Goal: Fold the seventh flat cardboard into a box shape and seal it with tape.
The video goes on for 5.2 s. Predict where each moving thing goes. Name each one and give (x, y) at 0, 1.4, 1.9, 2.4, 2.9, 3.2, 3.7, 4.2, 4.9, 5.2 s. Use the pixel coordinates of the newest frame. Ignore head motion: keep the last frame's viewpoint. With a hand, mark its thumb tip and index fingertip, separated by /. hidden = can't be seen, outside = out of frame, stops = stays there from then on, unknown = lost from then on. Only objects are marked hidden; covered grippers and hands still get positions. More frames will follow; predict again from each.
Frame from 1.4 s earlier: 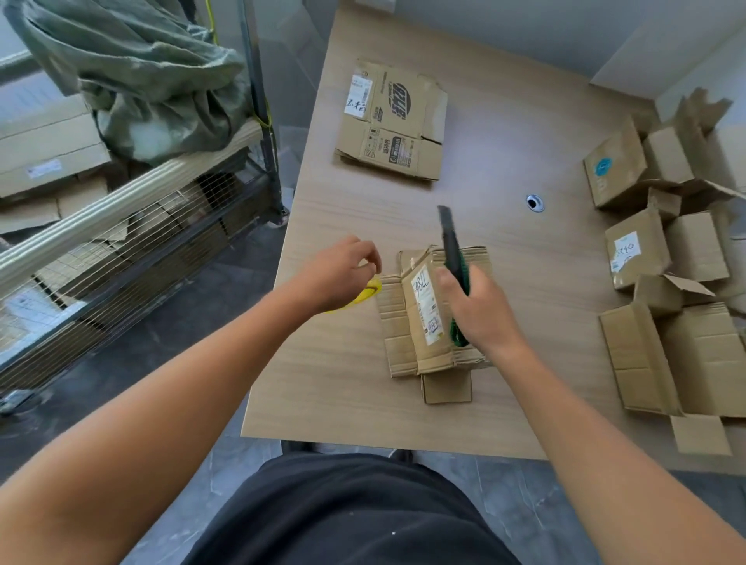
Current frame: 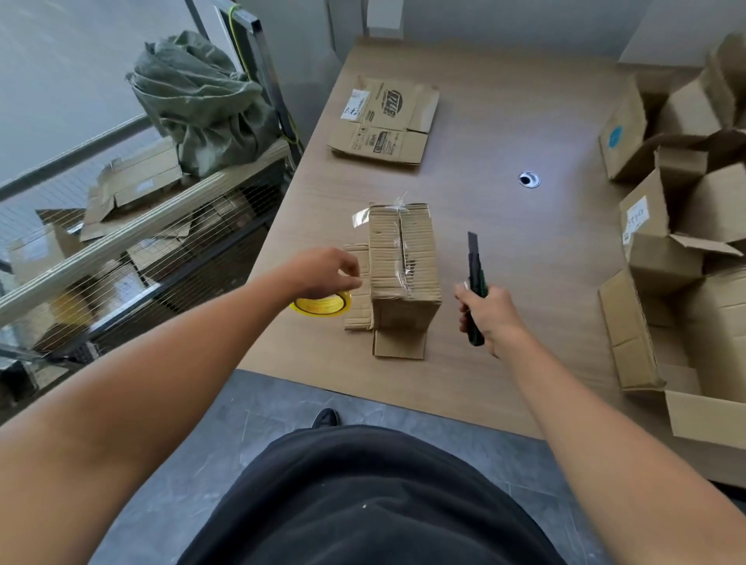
yellow tape roll: (322, 302) (300, 300) (273, 306) (250, 311) stops
green utility knife: (476, 287) (373, 317) (321, 326) (317, 322) stops
small ribbed cardboard box: (399, 270) (392, 261) (396, 266) (396, 266) (396, 266) (401, 266) (400, 268) (402, 262) (419, 274) (427, 274)
left hand: (361, 281)/(356, 282) (319, 301)/(298, 293) (246, 295)/(242, 302) (280, 341)/(282, 309) (368, 201)/(375, 175) (404, 203)/(407, 204) (391, 197)/(389, 190) (393, 269)/(374, 245) (416, 225)/(408, 208) (405, 209)/(400, 222)
right hand: (456, 288)/(462, 301) (358, 312)/(372, 335) (311, 329)/(320, 335) (304, 338)/(328, 313) (412, 216)/(429, 199) (416, 220)/(420, 203) (422, 212)/(424, 205) (418, 278)/(428, 270) (434, 276)/(461, 306) (489, 263)/(480, 277)

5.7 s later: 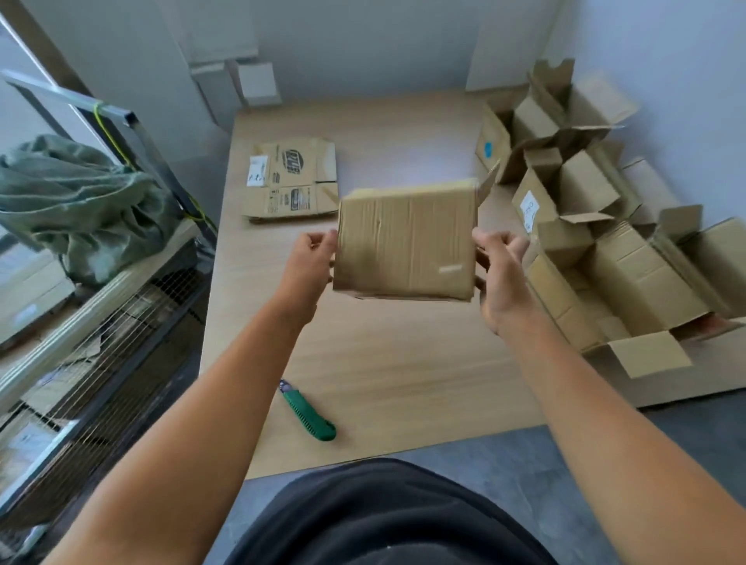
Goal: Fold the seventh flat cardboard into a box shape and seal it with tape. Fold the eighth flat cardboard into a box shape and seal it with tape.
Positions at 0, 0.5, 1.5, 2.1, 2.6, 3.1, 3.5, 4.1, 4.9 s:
small ribbed cardboard box: (406, 242) (425, 299) (428, 271) (464, 153) (472, 153) stops
cardboard box with printed logo and label: (291, 178) (291, 178) (291, 178) (291, 178) (298, 171) (291, 176) (318, 183) (399, 292) (393, 315)
left hand: (335, 235)/(335, 241) (413, 256)/(355, 292) (418, 289)/(399, 280) (453, 144)/(443, 145) (301, 175)/(273, 179) (256, 185)/(253, 186) (284, 192)/(286, 185) (353, 294)/(364, 297) (344, 289)/(348, 292)
right hand: (476, 231)/(486, 241) (501, 311)/(516, 278) (447, 304)/(475, 269) (496, 141)/(506, 120) (351, 168)/(355, 156) (313, 189)/(327, 176) (372, 199)/(389, 193) (450, 244)/(439, 229) (427, 297)/(439, 264)

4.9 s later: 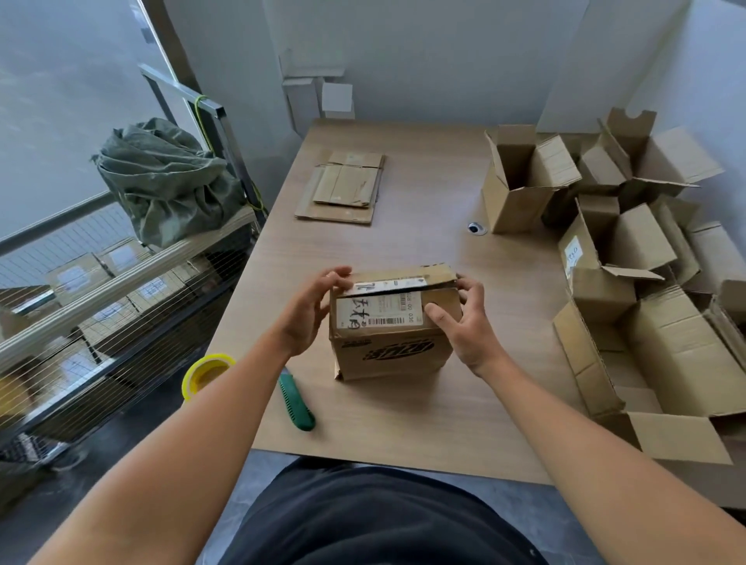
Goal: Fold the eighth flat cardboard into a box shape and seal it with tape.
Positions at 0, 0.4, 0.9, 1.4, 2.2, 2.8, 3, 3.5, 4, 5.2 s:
yellow tape roll: (210, 377) (210, 377) (210, 377) (210, 377) (360, 319) (368, 313) (368, 314) (373, 309) (310, 318) (319, 330)
green utility knife: (293, 398) (293, 398) (293, 398) (293, 398) (293, 398) (293, 398) (293, 398) (293, 398) (293, 398) (343, 322)
cardboard box with printed logo and label: (392, 320) (392, 338) (400, 357) (393, 346) (399, 349) (403, 344) (403, 344) (393, 343) (381, 335) (372, 333)
left hand: (345, 281)/(351, 287) (362, 332)/(325, 314) (363, 345)/(357, 338) (255, 359)/(250, 349) (362, 349)/(362, 334) (388, 339)/(371, 327) (388, 338)/(371, 327) (393, 329)/(372, 318) (336, 304)/(335, 293) (324, 309)/(325, 308)
right hand: (425, 308)/(448, 281) (443, 307)/(434, 294) (449, 349)/(459, 324) (383, 339)/(393, 308) (384, 339)/(391, 325) (464, 335)/(463, 339) (453, 337)/(450, 338) (408, 321)/(420, 292) (399, 320)/(412, 293) (320, 321)/(349, 324)

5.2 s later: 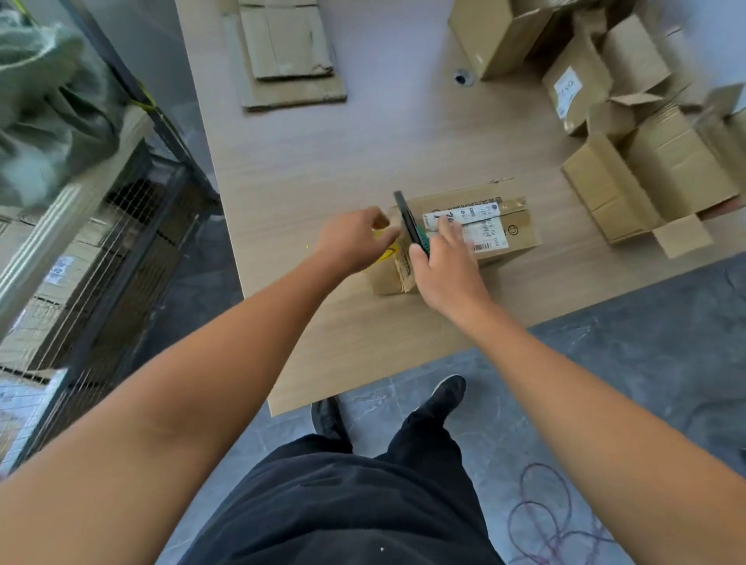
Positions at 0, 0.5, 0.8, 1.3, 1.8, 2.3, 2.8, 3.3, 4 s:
yellow tape roll: (382, 250) (349, 262) (325, 270) (375, 290) (426, 312) (424, 309) (393, 304) (405, 354) (524, 268)
green utility knife: (415, 233) (405, 261) (418, 241) (532, 195) (517, 202) (421, 240) (520, 228) (501, 233) (549, 208)
cardboard box with printed logo and label: (466, 235) (457, 234) (460, 232) (471, 233) (467, 252) (468, 255) (468, 260) (448, 255) (500, 285)
left hand: (399, 226)/(386, 224) (376, 246)/(367, 247) (342, 228)/(346, 236) (417, 224)/(407, 224) (429, 266)/(429, 269) (419, 287)/(413, 288) (405, 279)/(408, 271) (416, 312)/(426, 321) (511, 223)/(541, 221)
right hand: (415, 242)/(430, 234) (416, 274)/(423, 259) (408, 239)/(418, 261) (509, 212)/(528, 217) (504, 217)/(508, 214) (422, 261)/(434, 223) (493, 250)/(518, 259) (489, 247)/(494, 237) (521, 229)/(529, 244)

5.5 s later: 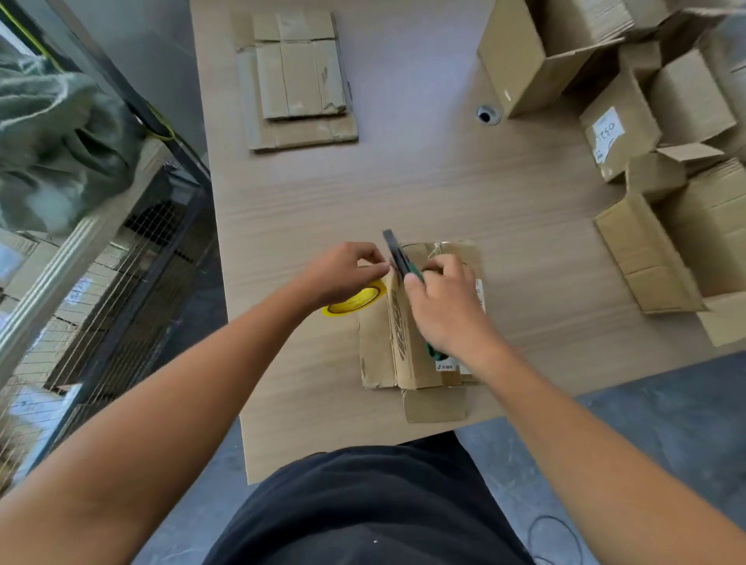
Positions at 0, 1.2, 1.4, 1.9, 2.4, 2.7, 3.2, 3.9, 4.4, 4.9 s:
yellow tape roll: (354, 298) (407, 356) (468, 383) (395, 426) (351, 390) (358, 394) (326, 398) (219, 385) (261, 407) (259, 414)
green utility knife: (410, 275) (449, 319) (526, 323) (619, 343) (526, 353) (528, 340) (421, 390) (418, 425) (350, 403) (350, 403)
cardboard box with printed logo and label: (431, 320) (447, 331) (447, 331) (447, 331) (447, 331) (447, 331) (437, 324) (415, 320) (417, 314) (417, 314)
left hand: (388, 264)/(384, 269) (406, 331)/(433, 334) (486, 364)/(457, 310) (477, 409)/(458, 394) (418, 374)/(404, 376) (414, 375)/(397, 374) (366, 385)/(364, 374) (285, 358)/(277, 357) (301, 417)/(304, 389) (306, 379)/(304, 351)
right hand: (413, 272)/(415, 288) (418, 336)/(434, 339) (493, 338)/(510, 354) (584, 342)/(588, 360) (504, 350)/(512, 367) (520, 350)/(526, 359) (417, 395)/(428, 405) (406, 427)/(427, 442) (342, 416)/(352, 411) (352, 419)/(361, 376)

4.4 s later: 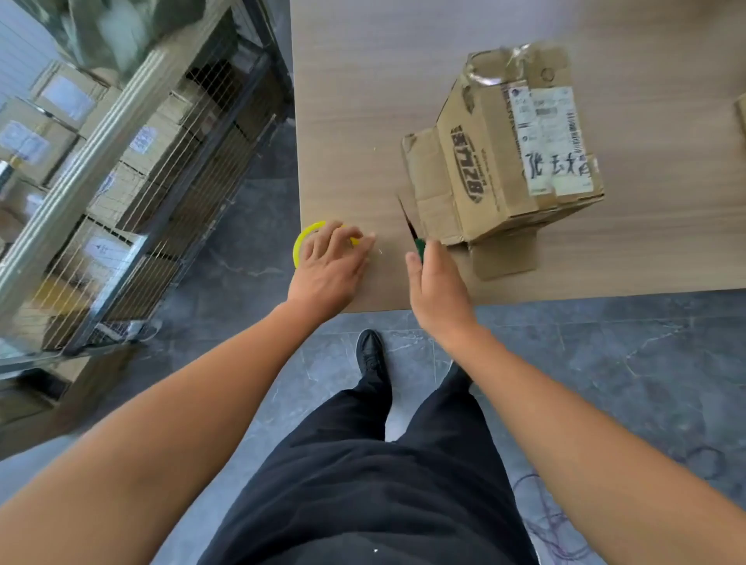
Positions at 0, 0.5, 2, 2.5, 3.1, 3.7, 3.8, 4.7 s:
cardboard box with printed logo and label: (519, 151) (519, 151) (519, 140) (527, 133) (601, 82) (571, 125) (557, 117) (586, 109)
left hand: (365, 257)/(370, 233) (385, 199)/(384, 173) (505, 167)/(465, 147) (535, 126)/(510, 127) (533, 22)/(509, 66) (526, 127)/(465, 142) (582, 103)/(456, 136) (574, 103)/(516, 72)
right hand: (412, 253)/(419, 256) (438, 227)/(450, 191) (566, 151)/(558, 136) (585, 159)/(609, 132) (702, 103)/(726, 63) (652, 163)/outside (627, 179)/(712, 115) (651, 135)/(692, 76)

